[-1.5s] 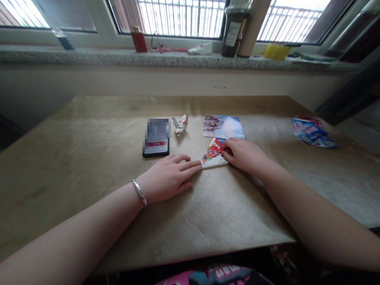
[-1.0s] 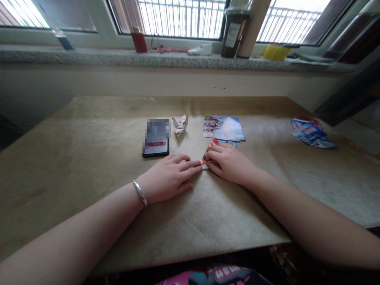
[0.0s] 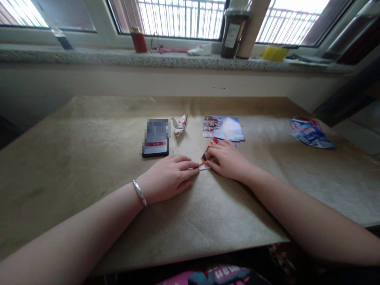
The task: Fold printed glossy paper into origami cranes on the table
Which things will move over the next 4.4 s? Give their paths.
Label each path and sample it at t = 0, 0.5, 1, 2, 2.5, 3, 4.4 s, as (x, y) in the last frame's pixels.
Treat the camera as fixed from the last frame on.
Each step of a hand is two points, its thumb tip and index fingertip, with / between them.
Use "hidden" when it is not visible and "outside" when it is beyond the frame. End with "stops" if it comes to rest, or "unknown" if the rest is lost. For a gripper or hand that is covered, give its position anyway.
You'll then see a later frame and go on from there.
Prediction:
left hand: (192, 181)/(202, 172) (191, 180)/(198, 176) (189, 177)/(197, 172) (193, 180)/(196, 179) (196, 179)/(199, 174) (196, 180)/(198, 174) (191, 178)/(200, 170)

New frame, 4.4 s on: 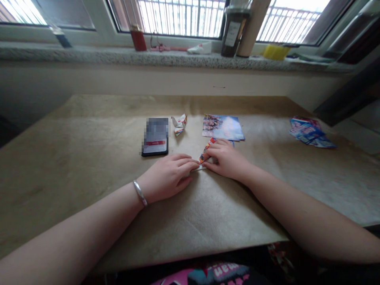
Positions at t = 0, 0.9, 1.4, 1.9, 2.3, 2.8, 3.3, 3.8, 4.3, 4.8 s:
left hand: (191, 177)/(199, 170) (191, 184)/(195, 176) stops
right hand: (202, 165)/(204, 163) (206, 163)/(202, 165) (209, 162)/(205, 164) (205, 168)/(201, 170) (205, 168)/(203, 170) (211, 165)/(208, 167) (217, 160)/(215, 164) (223, 156)/(218, 160) (228, 153)/(224, 158) (231, 151)/(227, 156)

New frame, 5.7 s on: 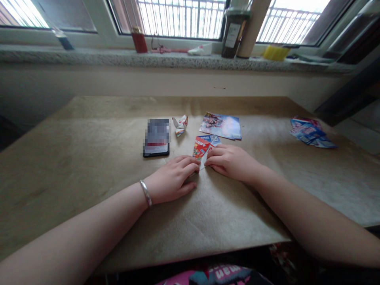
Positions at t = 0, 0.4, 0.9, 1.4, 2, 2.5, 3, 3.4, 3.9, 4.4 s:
printed glossy origami paper: (204, 150) (203, 152) (202, 153) (200, 155) (198, 159) stops
left hand: (195, 184)/(199, 176) (193, 181)/(195, 179) (192, 181)/(191, 183) (191, 174)/(197, 170) (190, 179)/(200, 173) (191, 176)/(197, 173) (190, 175)/(199, 173) (195, 183)/(207, 172) (193, 176)/(199, 172) (193, 173)/(192, 172)
right hand: (212, 164)/(206, 167) (212, 165)/(208, 169) (212, 166)/(209, 169) (210, 168)/(204, 172) (211, 161)/(208, 159) (211, 159)/(204, 144) (218, 149)/(213, 145) (218, 160)/(210, 151) (216, 163)/(207, 158) (215, 164)/(207, 159)

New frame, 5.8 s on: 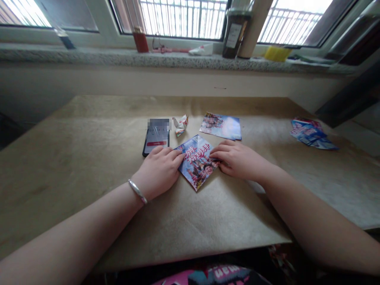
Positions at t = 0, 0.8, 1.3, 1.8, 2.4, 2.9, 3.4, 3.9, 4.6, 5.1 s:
printed glossy origami paper: (197, 160) (199, 151) (202, 147) (201, 147) (199, 149) (198, 148) (200, 146) (199, 148) (197, 156) (197, 157)
left hand: (179, 166)/(186, 158) (177, 163)/(180, 160) (179, 165)/(187, 156) (186, 167)/(194, 157) (184, 168)/(180, 164) (181, 165)/(171, 170) (181, 166)/(180, 153) (186, 166)/(193, 154) (189, 174)/(191, 170) (195, 183)/(192, 176)
right hand: (219, 164)/(209, 160) (221, 157)/(218, 160) (221, 153)/(218, 146) (213, 153)/(219, 144) (221, 154)/(219, 149) (223, 155)/(219, 150) (219, 152)/(220, 151) (220, 159)/(220, 161) (218, 170)/(213, 171) (216, 171)/(213, 174)

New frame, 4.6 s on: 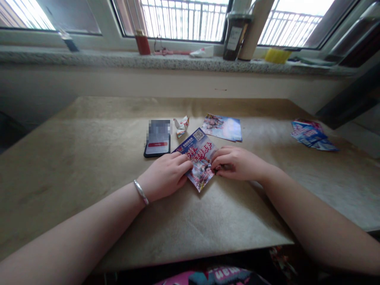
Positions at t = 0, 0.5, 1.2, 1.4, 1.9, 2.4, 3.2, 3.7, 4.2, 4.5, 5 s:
left hand: (189, 175)/(192, 171) (196, 184)/(192, 177) (197, 186)/(193, 179) (196, 181)/(191, 180) (195, 168)/(189, 175) (189, 165)/(182, 170) (186, 164)/(180, 166) (186, 164)/(180, 166) (186, 164)/(184, 166) (187, 165)/(184, 167) (191, 170)/(188, 169)
right hand: (218, 171)/(213, 172) (217, 172)/(213, 175) (215, 171)/(211, 175) (215, 170)/(211, 174) (214, 169)/(210, 172) (214, 167)/(208, 167) (210, 164)/(204, 165) stops

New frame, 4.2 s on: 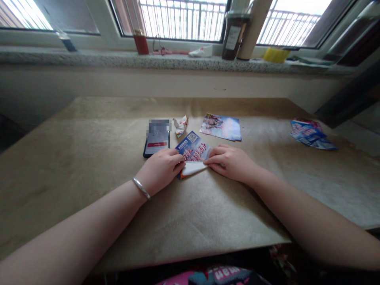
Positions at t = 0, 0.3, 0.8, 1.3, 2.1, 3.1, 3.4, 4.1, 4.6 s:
left hand: (185, 164)/(183, 166) (186, 165)/(183, 167) (190, 169)/(187, 168) (191, 172)/(191, 167) (190, 172)/(191, 168) (197, 181)/(200, 167) (197, 181)/(201, 168) (195, 182)/(203, 170) (195, 181)/(201, 172)
right hand: (209, 165)/(204, 166) (209, 165)/(204, 166) (208, 165)/(204, 166) (213, 164)/(210, 165) (213, 163)/(210, 164) (217, 162)/(213, 166) (214, 164)/(210, 167) (209, 168)/(205, 171) (211, 167)/(210, 170)

